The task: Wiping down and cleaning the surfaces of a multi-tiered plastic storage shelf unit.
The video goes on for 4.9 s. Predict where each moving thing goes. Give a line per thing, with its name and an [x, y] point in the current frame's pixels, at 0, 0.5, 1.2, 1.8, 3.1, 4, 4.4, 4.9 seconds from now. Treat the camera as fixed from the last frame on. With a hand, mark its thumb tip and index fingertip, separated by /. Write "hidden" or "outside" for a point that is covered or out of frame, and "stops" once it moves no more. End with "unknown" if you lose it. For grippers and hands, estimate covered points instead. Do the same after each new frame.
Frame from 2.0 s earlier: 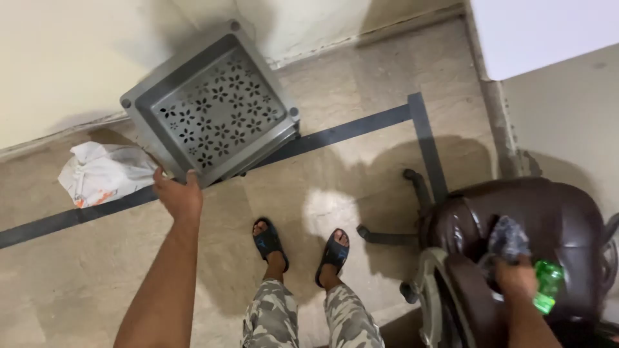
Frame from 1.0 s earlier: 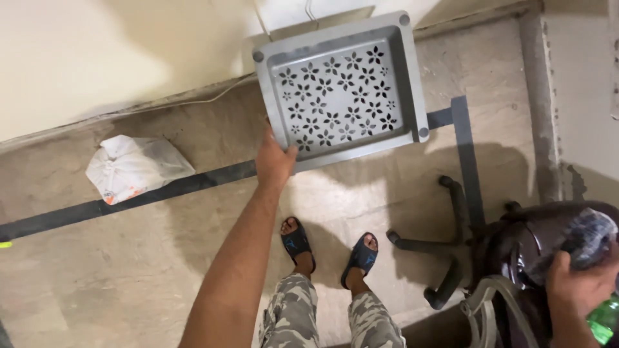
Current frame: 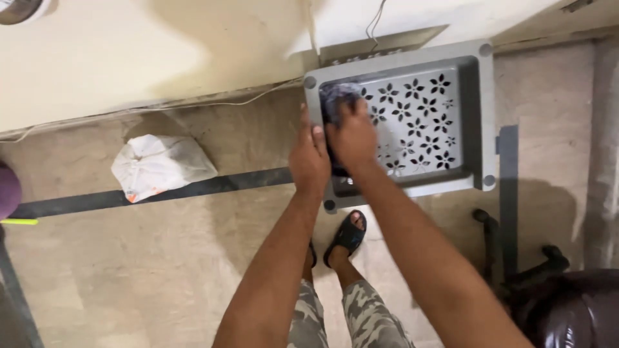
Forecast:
grey plastic tiered shelf unit: [399, 126] [386, 125] [390, 126] [386, 126] [395, 128] [394, 130] [398, 131] [388, 132]
blue-grey patterned cloth: [340, 104] [342, 142] [343, 110] [405, 147] [343, 114] [384, 70] [466, 83] [427, 227]
left hand: [318, 131]/[304, 106] [318, 130]/[302, 103] [320, 139]/[318, 102] [319, 140]/[316, 104] [315, 130]/[309, 111] [330, 148]/[308, 116] [329, 147]/[307, 115] [323, 146]/[304, 119]
right hand: [330, 128]/[339, 106] [357, 148]/[355, 140] [355, 133]/[343, 110] [402, 155]/[412, 161] [347, 124]/[345, 106] [379, 84]/[389, 53] [459, 83]/[489, 69] [443, 209]/[463, 221]

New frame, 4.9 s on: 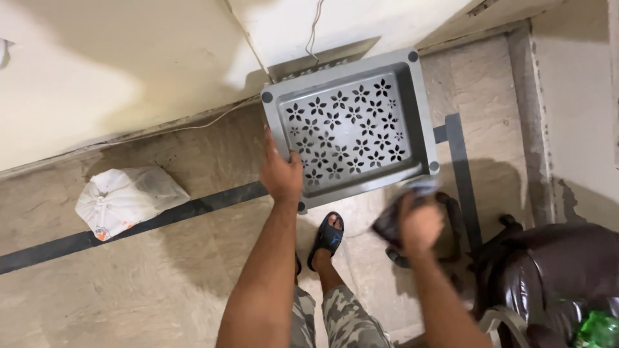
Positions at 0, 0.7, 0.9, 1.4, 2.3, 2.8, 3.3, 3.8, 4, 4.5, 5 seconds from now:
grey plastic tiered shelf unit: [348, 130] [352, 116] [355, 120] [355, 123] [356, 119] [355, 119] [353, 123] [357, 147] [356, 158] [358, 160] [352, 145]
blue-grey patterned cloth: [399, 213] [278, 111] [283, 132] [291, 154] [355, 167] [364, 173] [329, 181] [394, 174] [419, 176] [420, 178] [422, 160]
left hand: [290, 152]/[267, 129] [259, 75]/[259, 79] [280, 88]/[276, 83] [285, 101]/[280, 86] [283, 102]/[271, 87] [295, 137]/[271, 124] [301, 164]/[271, 136] [295, 164]/[275, 131] [288, 164]/[277, 130] [288, 165]/[277, 134] [291, 167]/[275, 140]
right hand: [410, 194]/[429, 202] [270, 129]/[271, 96] [273, 145]/[275, 119] [285, 151]/[291, 124] [331, 176]/[329, 165] [367, 156]/[371, 169] [322, 202]/[326, 172] [391, 192]/[390, 170] [411, 175]/[440, 158] [411, 173]/[437, 168] [411, 156]/[440, 149]

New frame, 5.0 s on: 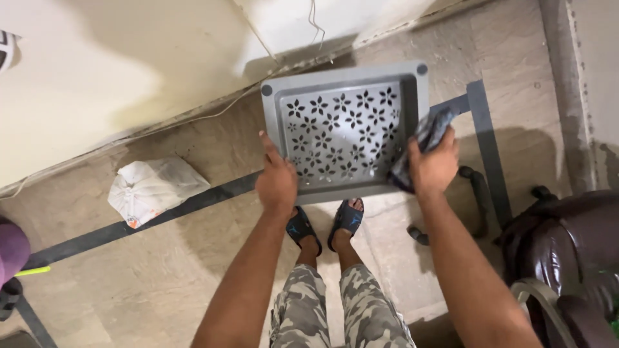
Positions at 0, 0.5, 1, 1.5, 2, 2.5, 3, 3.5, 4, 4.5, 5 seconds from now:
grey plastic tiered shelf unit: [344, 133] [342, 133] [339, 120] [347, 147] [336, 145] [329, 136] [354, 161] [314, 170] [324, 176] [329, 172] [332, 175]
blue-grey patterned cloth: [424, 143] [407, 184] [335, 175] [319, 178] [327, 191] [355, 178] [383, 198] [363, 192] [386, 163] [366, 168] [348, 172]
left hand: [283, 161]/[263, 135] [280, 160]/[256, 137] [291, 166]/[274, 135] [292, 165]/[300, 161] [306, 174]/[313, 167] [304, 146]/[313, 130] [351, 164]/[343, 150] [334, 189]/[341, 169] [341, 197]/[347, 182] [345, 194]/[353, 177] [344, 195]/[355, 180]
right hand: [410, 140]/[443, 129] [393, 185]/[423, 178] [324, 191]/[332, 171] [310, 192]/[321, 176] [322, 202]/[334, 189] [338, 184]/[354, 181] [372, 198]/[386, 192] [372, 195]/[387, 181] [405, 163]/[413, 153] [384, 167]/[400, 157] [364, 166]/[381, 158]

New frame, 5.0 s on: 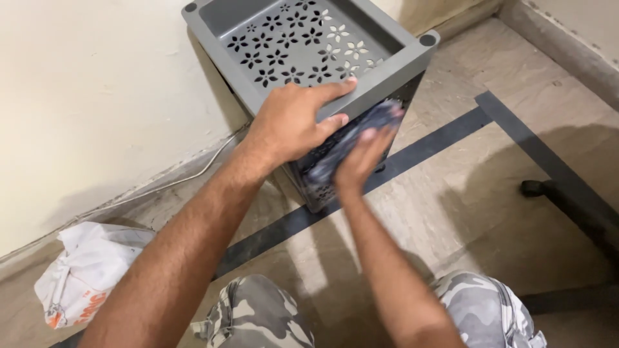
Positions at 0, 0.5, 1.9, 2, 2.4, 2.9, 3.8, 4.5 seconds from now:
grey plastic tiered shelf unit: [314, 82] [330, 83] [339, 82] [336, 80] [338, 88] [286, 103] [347, 94] [337, 100]
blue-grey patterned cloth: [350, 143] [337, 175] [371, 164] [362, 177] [309, 199] [377, 149] [307, 170] [313, 170]
left hand: [344, 120]/[354, 89] [341, 117]/[352, 83] [339, 105]/[349, 77] [336, 104]/[346, 76] [320, 113]/[336, 83] [250, 163]/[272, 131] [242, 141]/[296, 101] [308, 132]/[301, 100]
right hand: [368, 118]/[389, 108] [356, 163]/[368, 152] [393, 148]/[386, 142] [384, 162]/[376, 158] [335, 192]/[334, 187] [395, 143]/[383, 120] [295, 184]/[303, 165] [310, 170]/[318, 162]

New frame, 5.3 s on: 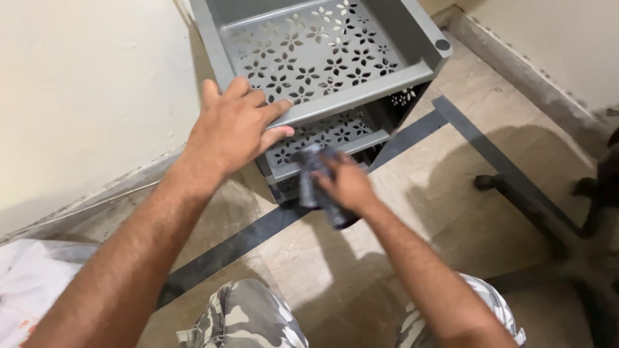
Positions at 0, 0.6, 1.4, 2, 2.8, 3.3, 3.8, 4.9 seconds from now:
grey plastic tiered shelf unit: [321, 97] [314, 94] [316, 106] [321, 100] [324, 98] [326, 95] [332, 101] [305, 134]
blue-grey patterned cloth: [319, 182] [370, 159] [259, 176] [250, 154] [258, 154] [266, 161] [334, 165] [314, 172]
left hand: [287, 127]/[285, 107] [286, 128]/[280, 109] [252, 184]/[218, 155] [244, 161]/[220, 144] [249, 165]/[223, 145] [249, 161]/[227, 148] [256, 162]/[240, 162] [231, 76]/[247, 51]
right hand: [314, 177]/[319, 159] [362, 153]/[372, 137] [256, 179]/[250, 164] [251, 129]/[252, 130] [256, 167]/[245, 152] [264, 168]/[267, 156] [326, 180]/[328, 152] [306, 165]/[318, 138]

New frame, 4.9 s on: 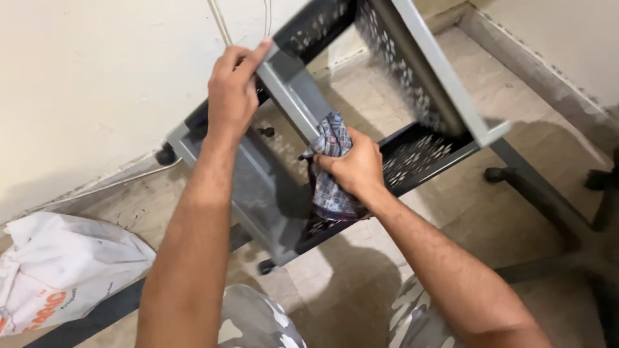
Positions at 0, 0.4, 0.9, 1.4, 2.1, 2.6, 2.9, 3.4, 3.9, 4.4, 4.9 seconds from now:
grey plastic tiered shelf unit: [324, 130] [320, 153] [310, 191] [298, 194] [301, 188] [298, 187] stops
blue-grey patterned cloth: [331, 169] [327, 190] [300, 224] [321, 163] [309, 177] [309, 179] [309, 193] [312, 189] [312, 215] [308, 208] [323, 248]
left hand: [250, 68]/[269, 43] [293, 85]/[313, 68] [287, 131]/[305, 122] [300, 143]/[307, 120] [299, 143]/[310, 116] [297, 142]/[308, 115] [296, 145]/[306, 118] [295, 145]/[304, 118] [296, 143]/[303, 118] [297, 129]/[296, 116] [290, 133]/[295, 118]
right hand: [324, 161]/[335, 134] [320, 174]/[329, 163] [292, 203]/[309, 194] [326, 144]/[339, 137] [318, 157]/[312, 146] [312, 162]/[307, 153] [308, 181]/[306, 174] [311, 165]/[309, 163] [300, 201]/[304, 187] [303, 215]/[305, 210] [311, 245]/[308, 233]

